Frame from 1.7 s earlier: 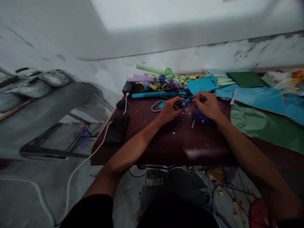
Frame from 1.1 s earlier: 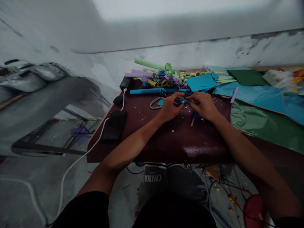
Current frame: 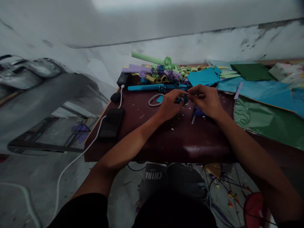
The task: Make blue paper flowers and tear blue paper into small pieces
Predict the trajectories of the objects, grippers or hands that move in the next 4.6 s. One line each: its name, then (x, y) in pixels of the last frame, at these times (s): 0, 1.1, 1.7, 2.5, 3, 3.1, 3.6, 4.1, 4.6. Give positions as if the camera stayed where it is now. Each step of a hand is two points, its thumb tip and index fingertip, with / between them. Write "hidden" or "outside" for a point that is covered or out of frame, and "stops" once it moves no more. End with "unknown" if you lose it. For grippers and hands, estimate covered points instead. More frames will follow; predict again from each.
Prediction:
small blue paper flower: (183, 99) (184, 102) (184, 100) (184, 99) (184, 100) (185, 101) (186, 104) stops
left hand: (183, 101)/(187, 95) (182, 102)/(183, 102) (183, 101)/(183, 101) (183, 102)/(184, 100) (186, 102)/(183, 99) (187, 103)/(184, 99) (185, 106)/(185, 102) stops
right hand: (187, 97)/(187, 94) (189, 100)/(186, 100) (187, 98)/(185, 99) (188, 100)/(186, 100) (185, 98)/(186, 100) (186, 99)/(187, 101) (186, 103)/(189, 103) (186, 102)/(189, 104) (187, 104)/(190, 107)

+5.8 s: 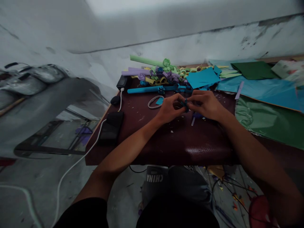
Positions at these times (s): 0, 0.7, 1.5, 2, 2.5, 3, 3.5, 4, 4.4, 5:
left hand: (188, 108)/(184, 104) (188, 111)/(185, 108) (183, 109)/(184, 106) (182, 106)/(183, 104) (182, 105)/(182, 103) (183, 104)/(182, 101) stops
right hand: (187, 105)/(187, 105) (186, 107)/(191, 110) (188, 106)/(185, 106) (186, 107)/(187, 106) (186, 104)/(185, 105) (187, 104)/(189, 109) (187, 103)/(189, 107) stops

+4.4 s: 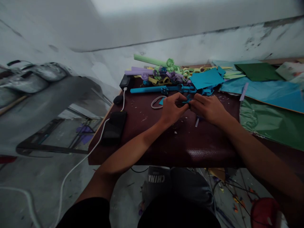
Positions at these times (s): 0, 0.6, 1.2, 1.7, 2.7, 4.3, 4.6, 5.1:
left hand: (188, 103)/(186, 102) (188, 103)/(186, 102) (194, 102)/(184, 103) (196, 104)/(189, 100) (190, 105)/(187, 94) (185, 106)/(189, 106) (187, 105)/(190, 105) (188, 103)/(190, 100)
right hand: (191, 105)/(192, 107) (193, 104)/(193, 107) (195, 100)/(192, 97) (194, 100)/(191, 101) (193, 102)/(189, 99) (194, 102)/(192, 104) (194, 102)/(192, 102) (195, 99)/(192, 97)

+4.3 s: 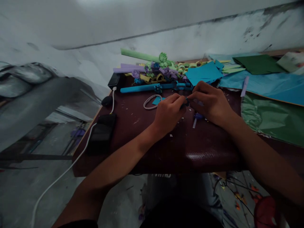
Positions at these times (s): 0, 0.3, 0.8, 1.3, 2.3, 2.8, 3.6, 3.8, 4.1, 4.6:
left hand: (181, 105)/(185, 104) (183, 104)/(186, 104) (183, 102)/(186, 98) (188, 104)/(183, 98) (187, 109)/(185, 103) (185, 109)/(185, 104) (182, 107)/(185, 103) (183, 106)/(184, 104) (182, 106)/(183, 104) (184, 103)/(182, 100)
right hand: (190, 100)/(188, 103) (190, 101)/(187, 100) (191, 97)/(188, 94) (187, 97)/(188, 100) (186, 103)/(194, 108) (188, 101)/(188, 108) (185, 107)/(188, 110) (187, 106)/(189, 109) (186, 108)/(189, 110) (189, 103)/(187, 103)

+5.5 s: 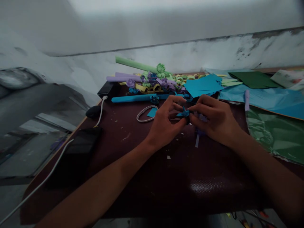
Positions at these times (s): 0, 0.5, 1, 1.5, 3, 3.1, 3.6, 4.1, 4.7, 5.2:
left hand: (189, 118)/(185, 106) (191, 119)/(186, 114) (190, 120)/(186, 114) (188, 116)/(184, 109) (183, 119)/(187, 116) (184, 119)/(187, 116) (186, 120)/(186, 115) (186, 120)/(186, 117) (185, 119)/(184, 116) (185, 122)/(186, 118)
right hand: (191, 114)/(187, 115) (192, 112)/(189, 115) (192, 113)/(188, 116) (193, 111)/(186, 113) (192, 118)/(189, 117) (192, 117)/(188, 114) (194, 116)/(190, 116) (192, 118)/(189, 119) (192, 120)/(193, 120) (192, 119)/(193, 121)

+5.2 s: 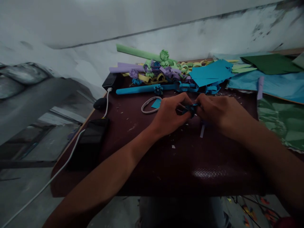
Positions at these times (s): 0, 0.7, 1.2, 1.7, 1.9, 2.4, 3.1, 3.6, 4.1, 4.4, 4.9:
small blue paper flower: (192, 109) (190, 104) (191, 107) (189, 102) (190, 106) (188, 100) (189, 106) (188, 105) (188, 101) (187, 100) (194, 101)
left hand: (191, 112)/(192, 108) (191, 108)/(192, 101) (193, 108)/(190, 107) (193, 106)/(191, 100) (192, 107)/(187, 105) (187, 103)/(187, 90) (189, 110)/(191, 98) (188, 108)/(189, 94) (187, 108)/(195, 92) (185, 105)/(194, 85) (196, 106)/(198, 88)
right hand: (199, 109)/(199, 112) (196, 107)/(193, 110) (196, 108)/(193, 110) (194, 105)/(190, 104) (196, 102)/(191, 103) (195, 101)/(195, 104) (191, 104)/(193, 101) (191, 105)/(195, 104) (197, 102)/(190, 101) (196, 102)/(190, 101) (202, 100)/(197, 101)

